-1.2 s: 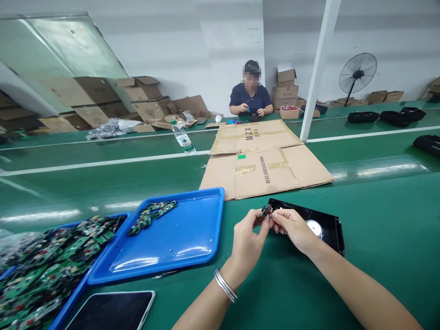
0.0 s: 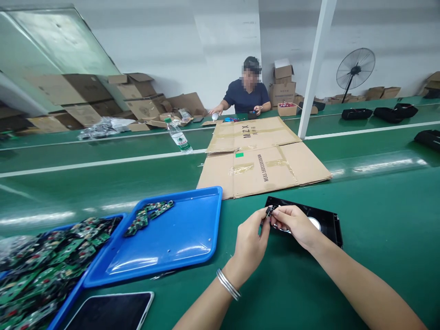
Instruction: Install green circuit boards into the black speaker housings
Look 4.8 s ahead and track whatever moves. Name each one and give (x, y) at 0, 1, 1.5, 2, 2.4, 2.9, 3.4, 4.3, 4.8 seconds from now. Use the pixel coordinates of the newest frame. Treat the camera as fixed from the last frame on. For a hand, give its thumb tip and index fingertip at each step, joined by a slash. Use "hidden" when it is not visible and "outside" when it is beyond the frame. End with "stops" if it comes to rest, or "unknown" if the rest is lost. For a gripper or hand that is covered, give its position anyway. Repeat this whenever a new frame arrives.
green circuit board: (269, 212) (289, 220) (291, 220) (295, 223) (292, 222) (285, 218) (291, 217) (293, 219) (295, 223)
left hand: (269, 219)/(274, 211) (289, 221)/(289, 214) (290, 218)/(292, 201) (291, 221)/(302, 213) (291, 222)/(299, 218) (282, 214)/(283, 208) (288, 214)/(291, 207) (292, 218)/(297, 211) (292, 221)/(300, 219)
right hand: (270, 211)/(273, 225) (306, 231)/(304, 237) (297, 225)/(296, 231) (296, 225)/(295, 222) (294, 227)/(295, 229) (301, 218)/(301, 217) (300, 221)/(297, 225) (301, 222)/(301, 230) (301, 221)/(300, 220)

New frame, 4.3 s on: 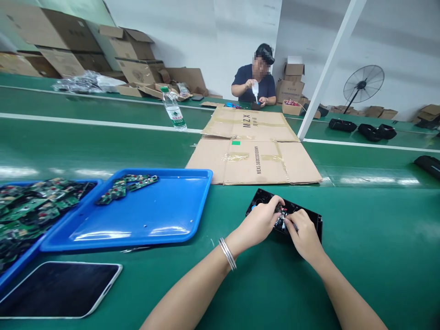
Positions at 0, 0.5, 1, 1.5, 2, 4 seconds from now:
left hand: (279, 213)/(285, 207) (279, 216)/(287, 215) (276, 214)/(286, 213) (274, 215)/(281, 211) (283, 207)/(271, 215) (155, 188)/(150, 183)
right hand: (286, 219)/(285, 226) (286, 218)/(286, 217) (285, 219)/(283, 212) (305, 208)/(302, 203) (293, 216)/(292, 207) (298, 183)/(299, 173)

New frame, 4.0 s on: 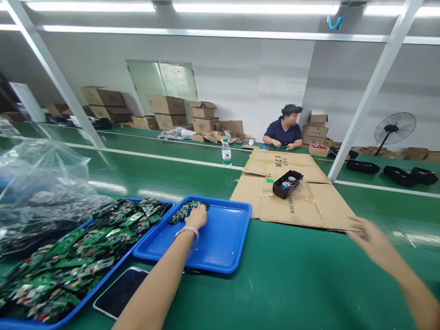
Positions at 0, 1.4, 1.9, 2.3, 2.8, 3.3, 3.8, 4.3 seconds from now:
green circuit board: hidden (252, 216) (264, 223) (269, 218) (277, 219) (283, 220) (273, 221) (279, 219)
black speaker housing: (287, 183) (309, 248) (321, 262) stops
left hand: (210, 213)/(207, 209) (256, 207)/(256, 209) (267, 213)/(271, 214) (273, 211)/(272, 207) (285, 218)/(280, 210) (291, 223)/(288, 216) (281, 214)/(280, 207) (282, 218)/(283, 212)
right hand: (341, 227)/(340, 216) (299, 254)/(302, 256) (285, 267)/(281, 274) (292, 228)/(288, 224) (288, 236)/(281, 237) (287, 240)/(277, 243) (289, 235)/(289, 228) (298, 226)/(297, 226)

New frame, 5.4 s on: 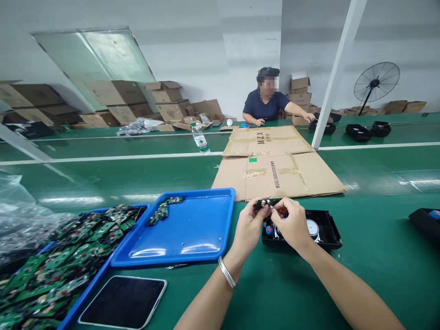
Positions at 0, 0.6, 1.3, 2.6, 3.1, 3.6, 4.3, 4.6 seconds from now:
green circuit board: (265, 204) (267, 204) (264, 219) (281, 218) (284, 222) (286, 221) (280, 217) (279, 217)
left hand: (270, 205)/(270, 200) (264, 203)/(270, 201) (268, 221)/(270, 222) (286, 221)/(286, 213) (288, 224)/(289, 219) (288, 224)/(294, 219) (287, 220)/(284, 212) (285, 217)/(282, 211)
right hand: (276, 210)/(277, 216) (274, 207)/(274, 214) (271, 219)/(268, 225) (295, 221)/(292, 223) (293, 225)/(292, 231) (291, 224)/(290, 219) (310, 223)/(302, 225) (304, 242)/(300, 245)

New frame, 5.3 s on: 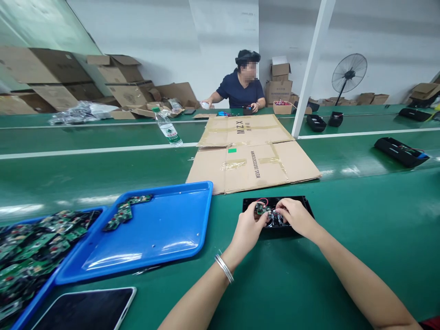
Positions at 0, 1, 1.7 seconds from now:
right hand: (277, 207)/(278, 213) (272, 214)/(274, 219) (285, 211)/(280, 209)

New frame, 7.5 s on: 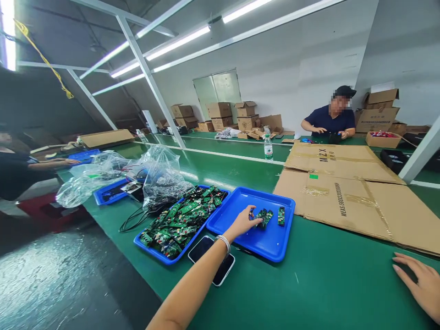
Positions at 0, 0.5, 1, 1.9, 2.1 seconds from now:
black speaker housing: (326, 138) (326, 138) (326, 138) (326, 138) (325, 187)
green circuit board: (252, 216) (256, 218) (241, 222) stops
left hand: (256, 218)/(254, 208) (260, 227)/(251, 214) (279, 270)/(269, 248) (275, 270)/(268, 251) (271, 272)/(265, 255)
right hand: (394, 267)/(390, 261) (395, 261)/(388, 257) (392, 262)/(384, 256) (353, 229)/(345, 221) (333, 203)/(326, 191)

